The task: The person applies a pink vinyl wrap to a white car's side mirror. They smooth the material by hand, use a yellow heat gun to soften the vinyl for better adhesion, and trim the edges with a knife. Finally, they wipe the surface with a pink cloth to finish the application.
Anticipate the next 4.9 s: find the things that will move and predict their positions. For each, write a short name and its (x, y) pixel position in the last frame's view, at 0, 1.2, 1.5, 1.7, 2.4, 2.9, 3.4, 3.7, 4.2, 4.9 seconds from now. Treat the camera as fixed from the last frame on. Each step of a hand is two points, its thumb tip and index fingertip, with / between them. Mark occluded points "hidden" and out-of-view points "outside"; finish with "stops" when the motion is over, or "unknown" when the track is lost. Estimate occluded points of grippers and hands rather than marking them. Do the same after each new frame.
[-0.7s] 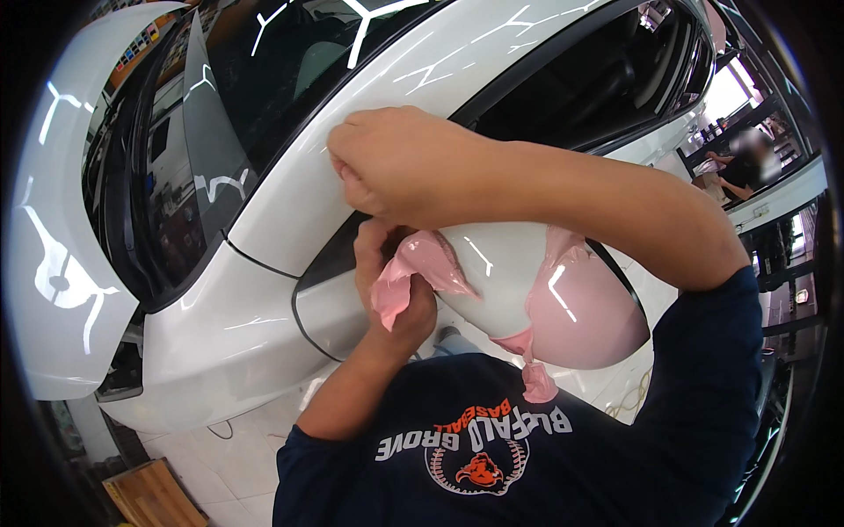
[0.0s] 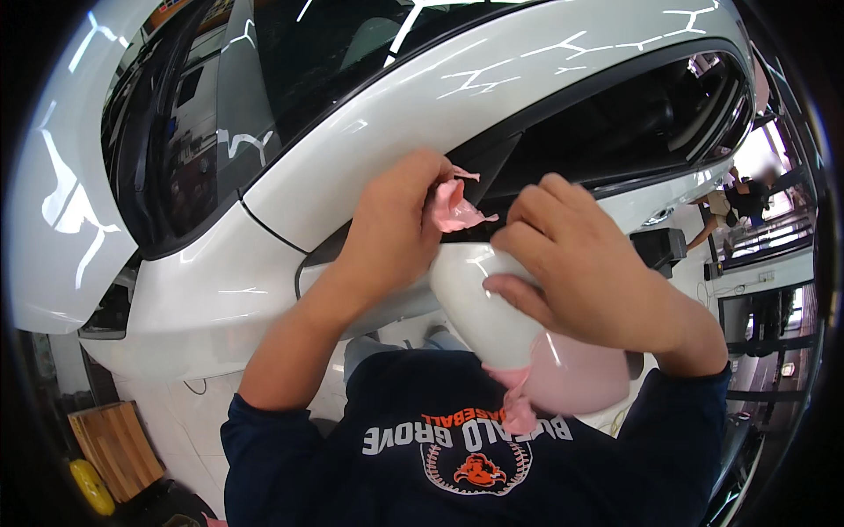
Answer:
crumpled pink vinyl scrap: (452, 207) (467, 412) (557, 418) (604, 387) (591, 318) (582, 320) (573, 309) (553, 304) (556, 310) (580, 317)
left hand: (443, 203)/(454, 172) (473, 429)/(466, 365) (435, 279)/(429, 258) (455, 266)/(451, 248) (462, 262)/(455, 251) (456, 260)/(458, 251) (449, 257)/(460, 250) (438, 257)/(449, 248) (436, 263)/(443, 259) (434, 266)/(435, 258)
right hand: (509, 284)/(508, 246) (485, 424)/(460, 408) (572, 408)/(563, 403) (624, 374)/(616, 358) (604, 304)/(599, 282) (596, 305)/(588, 284) (594, 299)/(582, 291) (578, 299)/(567, 291) (578, 307)/(564, 289) (591, 303)/(584, 285)

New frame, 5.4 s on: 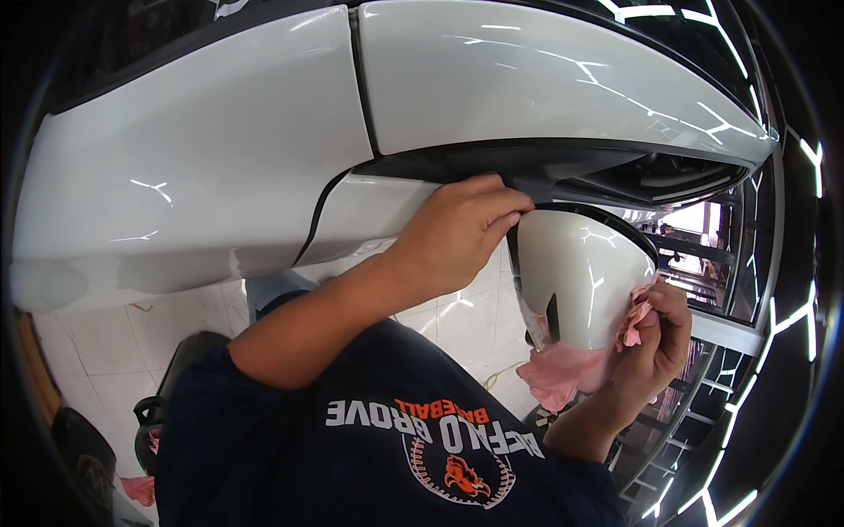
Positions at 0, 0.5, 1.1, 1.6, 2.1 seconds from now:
left hand: (512, 215)/(527, 205) (514, 215)/(527, 207) (513, 262)/(521, 253) (524, 261)/(526, 259) (521, 240)/(521, 235)

